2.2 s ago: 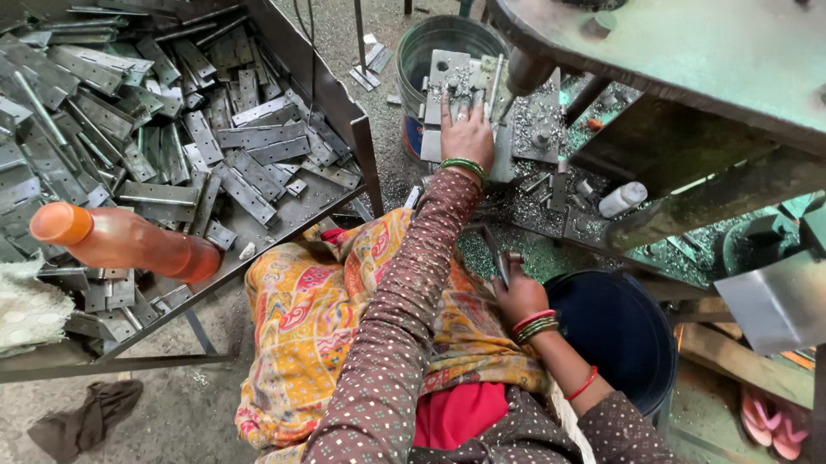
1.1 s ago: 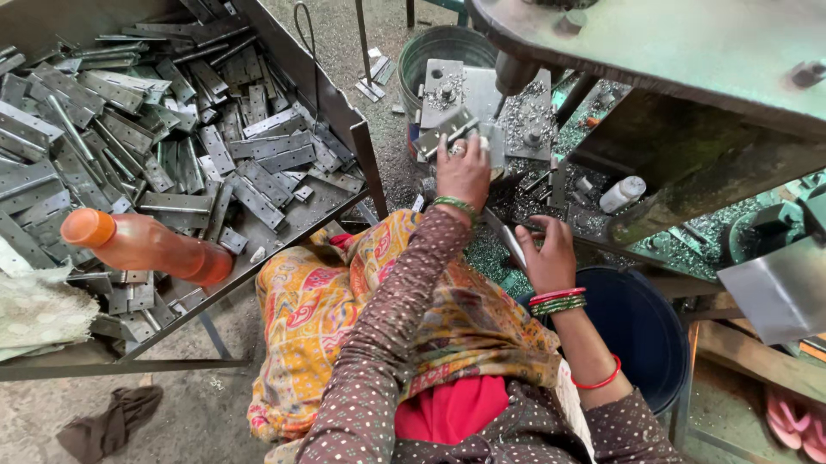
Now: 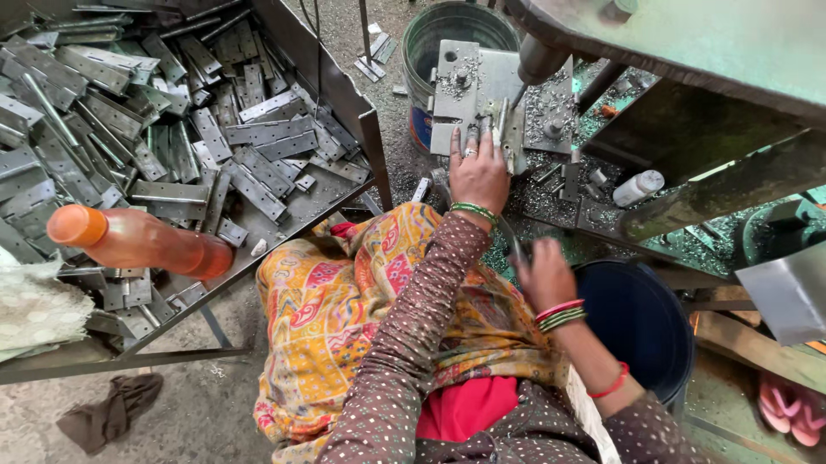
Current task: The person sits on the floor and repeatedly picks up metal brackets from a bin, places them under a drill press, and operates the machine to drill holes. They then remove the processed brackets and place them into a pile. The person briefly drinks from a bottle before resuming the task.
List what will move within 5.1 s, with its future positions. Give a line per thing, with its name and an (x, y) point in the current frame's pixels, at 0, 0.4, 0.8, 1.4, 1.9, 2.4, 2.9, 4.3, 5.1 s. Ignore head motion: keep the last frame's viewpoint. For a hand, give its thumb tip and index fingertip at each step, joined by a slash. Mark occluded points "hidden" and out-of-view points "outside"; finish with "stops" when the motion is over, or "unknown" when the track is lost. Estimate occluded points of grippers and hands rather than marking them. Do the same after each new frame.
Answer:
steel hinge bracket: (503, 134) (505, 129) (501, 113) (496, 108) (506, 99) (502, 78) (502, 89) (497, 73) (497, 73)
steel hinge bracket: hidden hidden hidden hidden hidden hidden hidden (261, 171) (286, 166)
metal drill press lever: (514, 245) (523, 234) (517, 236) (514, 236) (515, 249) (516, 234) (509, 253) (522, 231) (521, 243)
left hand: (495, 156)/(493, 142) (496, 157)/(493, 144) (496, 141)/(490, 132) (498, 137)/(488, 118) (501, 138)/(491, 134) (496, 131)/(492, 127) (494, 136)/(491, 120) (276, 189)/(264, 182) (290, 190)/(275, 171)
right hand: (513, 253)/(531, 242) (510, 259)/(538, 246) (508, 259)/(533, 251) (506, 259)/(531, 249) (504, 270)/(521, 255) (501, 262)/(528, 256) (498, 267)/(519, 257) (525, 239)/(540, 240) (532, 232)/(531, 206)

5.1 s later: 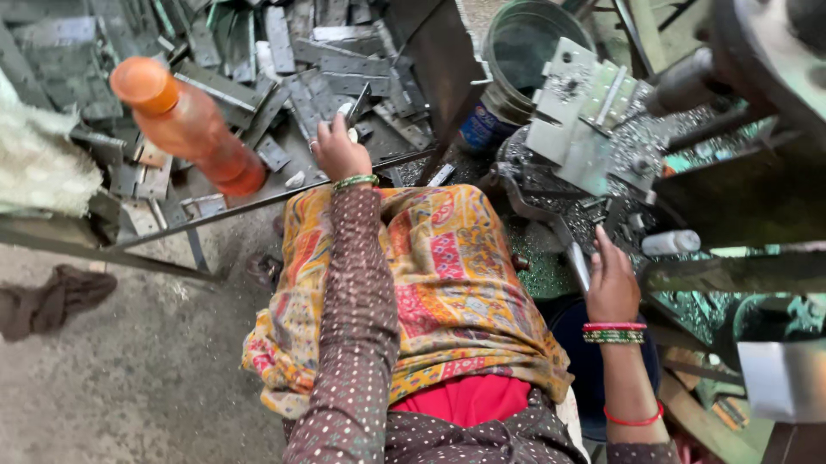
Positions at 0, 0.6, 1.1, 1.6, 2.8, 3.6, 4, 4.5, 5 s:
steel hinge bracket: (354, 108) (590, 159) (594, 145) (593, 143) (608, 110) (606, 89) (588, 159) (626, 154) (573, 161)
metal drill press lever: (577, 262) (572, 251) (568, 250) (559, 252) (564, 250) (542, 259) (570, 254) (563, 250) (561, 253)
left hand: (348, 135)/(340, 110) (568, 181)/(581, 144) (576, 166)/(575, 144) (575, 164)/(572, 145) (582, 147)/(583, 133) (576, 125)/(573, 116) (567, 202)/(565, 184) (637, 167)/(626, 163) (569, 163)/(545, 133)
right hand: (594, 255)/(599, 229) (565, 258)/(583, 241) (551, 265)/(578, 247) (543, 274)/(571, 267) (544, 274)/(573, 266) (525, 280)/(548, 263) (583, 252)/(599, 248) (551, 262)/(573, 256) (546, 277)/(574, 269)

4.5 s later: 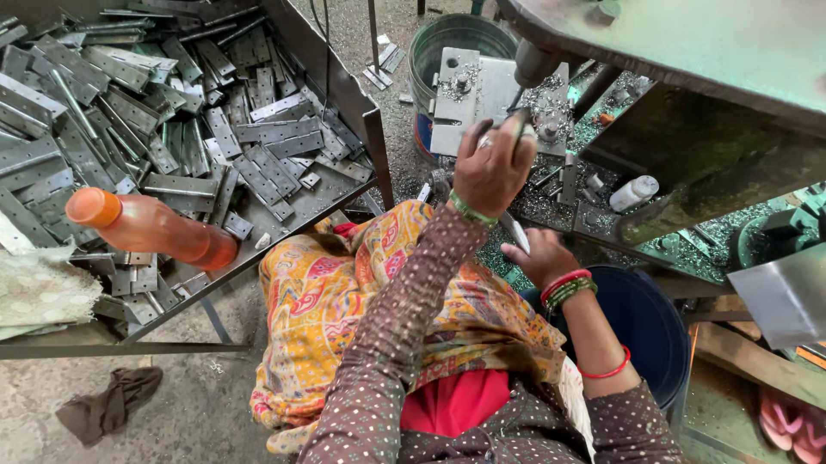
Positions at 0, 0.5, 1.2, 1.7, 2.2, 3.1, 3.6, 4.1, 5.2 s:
steel hinge bracket: (511, 131) (488, 149) (507, 137) (508, 108) (506, 95) (504, 69) (496, 71) stops
steel hinge bracket: (274, 170) (274, 170) (274, 170) (274, 170) (274, 170) (274, 170) (274, 170) (272, 156) (462, 151)
metal drill press lever: (516, 232) (515, 235) (512, 254) (516, 242) (522, 232) (526, 244) (537, 238) (542, 241) (514, 229)
left hand: (529, 138)/(519, 138) (486, 153)/(460, 133) (500, 155)/(497, 139) (500, 131)/(499, 118) (502, 133)/(502, 127) (500, 123)/(502, 114) (290, 164)/(271, 153) (297, 172)/(280, 130) (480, 171)/(484, 156)
right hand: (506, 246)/(530, 235) (506, 261)/(534, 247) (507, 273)/(524, 256) (509, 263)/(530, 248) (510, 255)/(535, 249) (514, 264)/(537, 255) (518, 259)/(549, 256) (523, 261)/(552, 258) (502, 250)/(529, 249)

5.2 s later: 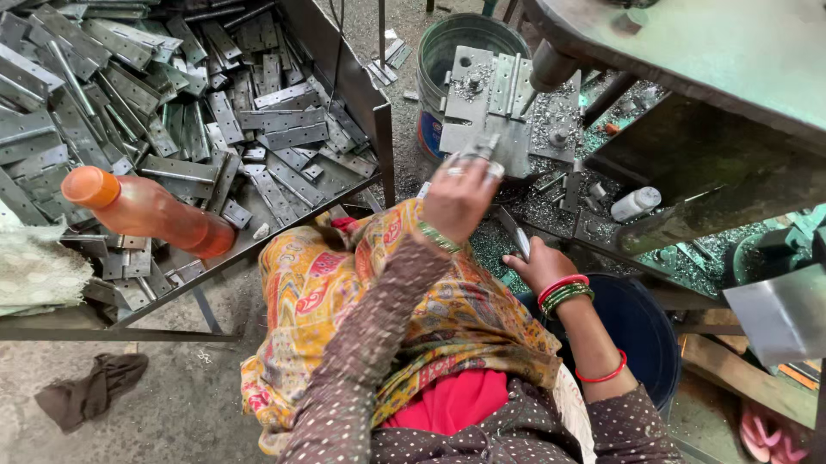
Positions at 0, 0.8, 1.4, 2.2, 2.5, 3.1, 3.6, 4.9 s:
steel hinge bracket: (475, 157) (511, 133) (510, 116) (520, 81) (521, 81) (536, 168) (491, 120) (518, 115)
metal drill press lever: (519, 237) (515, 246) (513, 238) (521, 240) (519, 247) (527, 243) (529, 239) (516, 254)
left hand: (492, 178)/(497, 163) (501, 166)/(498, 157) (510, 145)/(501, 139) (509, 121)/(507, 118) (510, 123)/(507, 127) (536, 175)/(525, 163) (481, 141)/(475, 124) (506, 151)/(502, 140)
right hand: (506, 257)/(532, 257) (507, 269)/(530, 249) (506, 263)/(530, 253) (511, 261)/(535, 253) (507, 265)/(530, 261) (545, 224)/(556, 219) (540, 229)/(549, 227) (504, 273)/(521, 262)

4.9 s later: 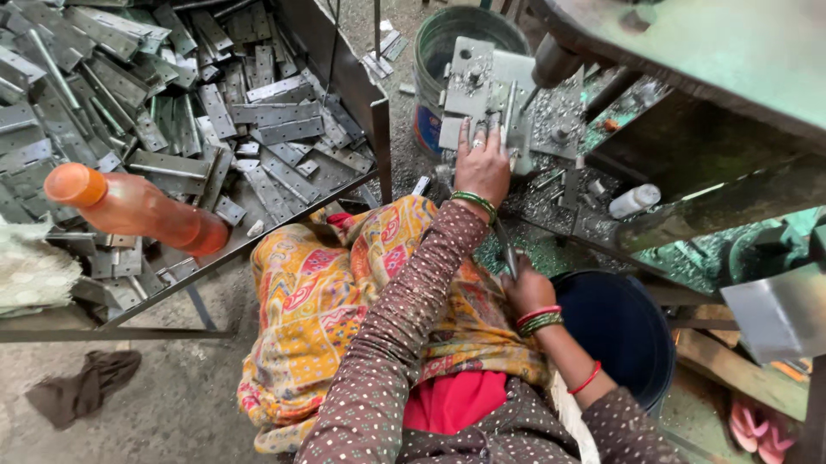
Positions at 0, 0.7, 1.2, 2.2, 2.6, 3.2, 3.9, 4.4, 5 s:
steel hinge bracket: (508, 116) (512, 100) (499, 66) (510, 71) stops
steel hinge bracket: (268, 193) (268, 193) (265, 187) (260, 178) (264, 177) (378, 119) (512, 137) (514, 126) (511, 121)
metal drill press lever: (508, 255) (511, 250) (508, 246) (526, 240) (530, 239) (516, 232) (511, 240) (523, 226) (523, 233)
left hand: (497, 152)/(493, 141) (503, 143)/(500, 135) (500, 131)/(495, 132) (279, 181)/(275, 181) (273, 184)/(262, 184) (378, 136)/(364, 115) (503, 150)/(500, 134) stops
right hand: (497, 275)/(514, 263) (499, 267)/(520, 257) (499, 272)/(518, 260) (510, 259)/(533, 264) (512, 257)/(537, 262) (503, 256)/(534, 249) (505, 263)/(527, 255) (508, 249)/(534, 246) (508, 256)/(533, 254)

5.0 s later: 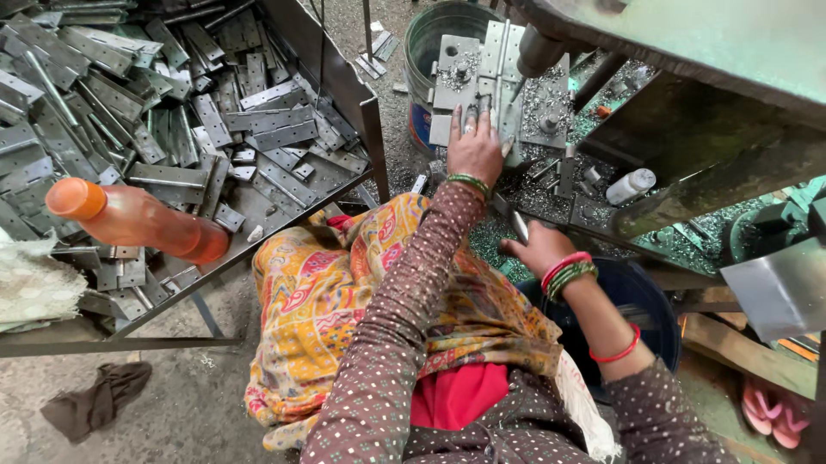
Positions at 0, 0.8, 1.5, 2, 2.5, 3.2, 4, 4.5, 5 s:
steel hinge bracket: (498, 113) (495, 92) (497, 65) (500, 155) (476, 124) (501, 125) (491, 120) (493, 112) (497, 98)
metal drill press lever: (519, 226) (502, 250) (506, 239) (508, 224) (508, 232) (509, 241) (503, 229) (503, 238) (505, 243)
left hand: (490, 143)/(488, 131) (490, 134)/(489, 124) (490, 105)/(489, 106) (485, 182)/(486, 169) (488, 137)/(480, 104) (492, 147)/(487, 132) (487, 146)/(478, 135) (487, 146)/(478, 141) (490, 140)/(483, 128)
right hand: (505, 249)/(530, 246) (495, 268)/(511, 255) (499, 258)/(523, 247) (515, 225)/(533, 214) (513, 230)/(533, 215) (500, 256)/(525, 244) (493, 252)/(522, 238) (492, 261)/(514, 242) (494, 263)/(510, 252)

